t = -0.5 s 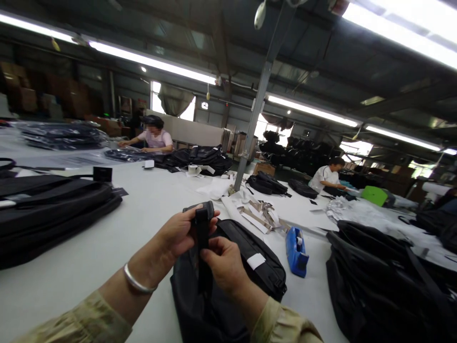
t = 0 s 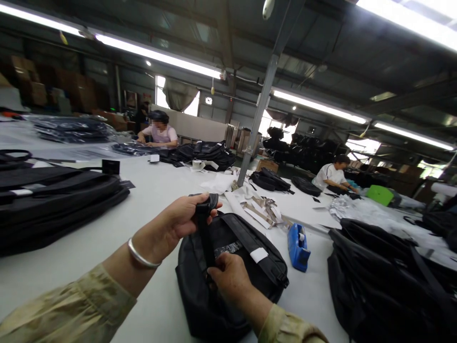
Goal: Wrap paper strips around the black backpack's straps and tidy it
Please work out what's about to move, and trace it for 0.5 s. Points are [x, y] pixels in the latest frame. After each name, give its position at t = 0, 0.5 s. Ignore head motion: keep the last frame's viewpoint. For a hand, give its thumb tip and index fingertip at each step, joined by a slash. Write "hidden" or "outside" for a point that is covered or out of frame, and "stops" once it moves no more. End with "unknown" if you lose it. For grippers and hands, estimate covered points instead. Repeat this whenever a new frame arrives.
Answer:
right hand: [209, 273]/[211, 274] [203, 250]/[202, 252]

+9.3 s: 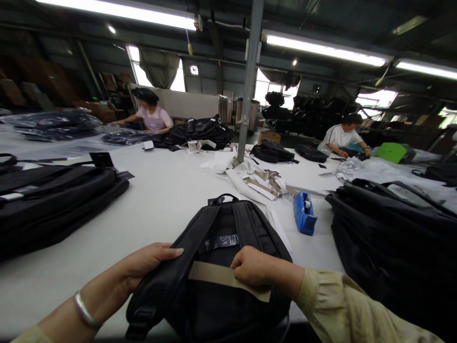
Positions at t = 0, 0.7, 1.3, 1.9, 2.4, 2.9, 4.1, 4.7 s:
black backpack: [218, 267] [216, 268] [222, 267] [230, 251] [228, 256] [223, 264] [228, 256] [229, 256]
white paper strip with brown back: [227, 277] [220, 278] [211, 278] [198, 271] [204, 274] [203, 267] [182, 265] [183, 264]
left hand: [186, 255]/[186, 260] [188, 256]/[187, 258] [191, 257]/[198, 244] [188, 261]/[170, 247] [189, 262]/[192, 272] [187, 267]/[186, 277] [182, 269]/[186, 280] [184, 264]/[187, 279]
right hand: [244, 279]/[231, 282] [225, 281]/[212, 282] [200, 268]/[197, 268] [193, 259]/[193, 261] [200, 278]/[199, 276] [211, 263]/[208, 256] [174, 269]/[174, 262] [178, 259]/[166, 250]

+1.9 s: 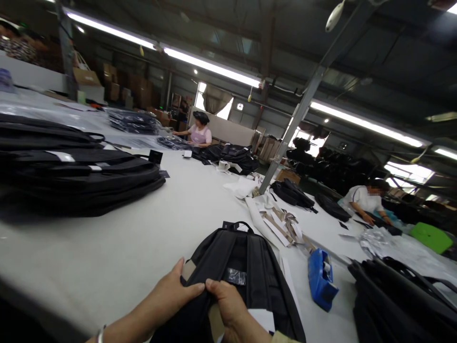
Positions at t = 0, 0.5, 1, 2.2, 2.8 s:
black backpack: [232, 291] [230, 296] [222, 303] [230, 296] [230, 296]
white paper strip with brown back: [206, 300] [215, 307] [214, 297] [195, 285] [196, 285]
left hand: [201, 283]/[185, 259] [207, 285]/[202, 298] [201, 289]/[193, 301] [195, 290]/[192, 305] [197, 285]/[193, 305]
right hand: [207, 282]/[204, 285] [212, 309]/[208, 307] [223, 297]/[221, 286] [188, 287]/[189, 278] [194, 277]/[187, 262]

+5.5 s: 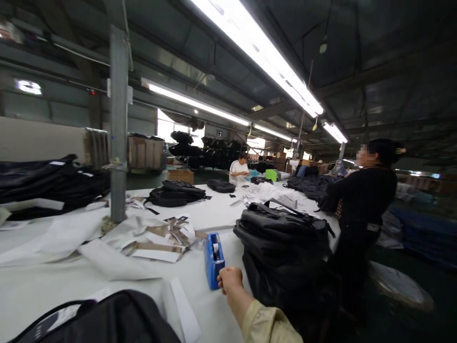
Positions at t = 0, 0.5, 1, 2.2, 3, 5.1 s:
black backpack: [114, 322] outside outside outside outside outside

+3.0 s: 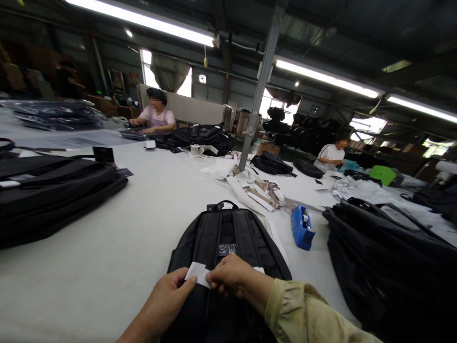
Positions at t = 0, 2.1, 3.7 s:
black backpack: [227, 274] [224, 275] [193, 274]
white paper strip with brown back: [199, 274] [222, 272] [162, 263]
left hand: [199, 275]/[200, 281] [234, 315]/[233, 316] [165, 336]/[180, 314]
right hand: [210, 283]/[214, 284] [278, 257]/[274, 254] [238, 292]/[241, 297]

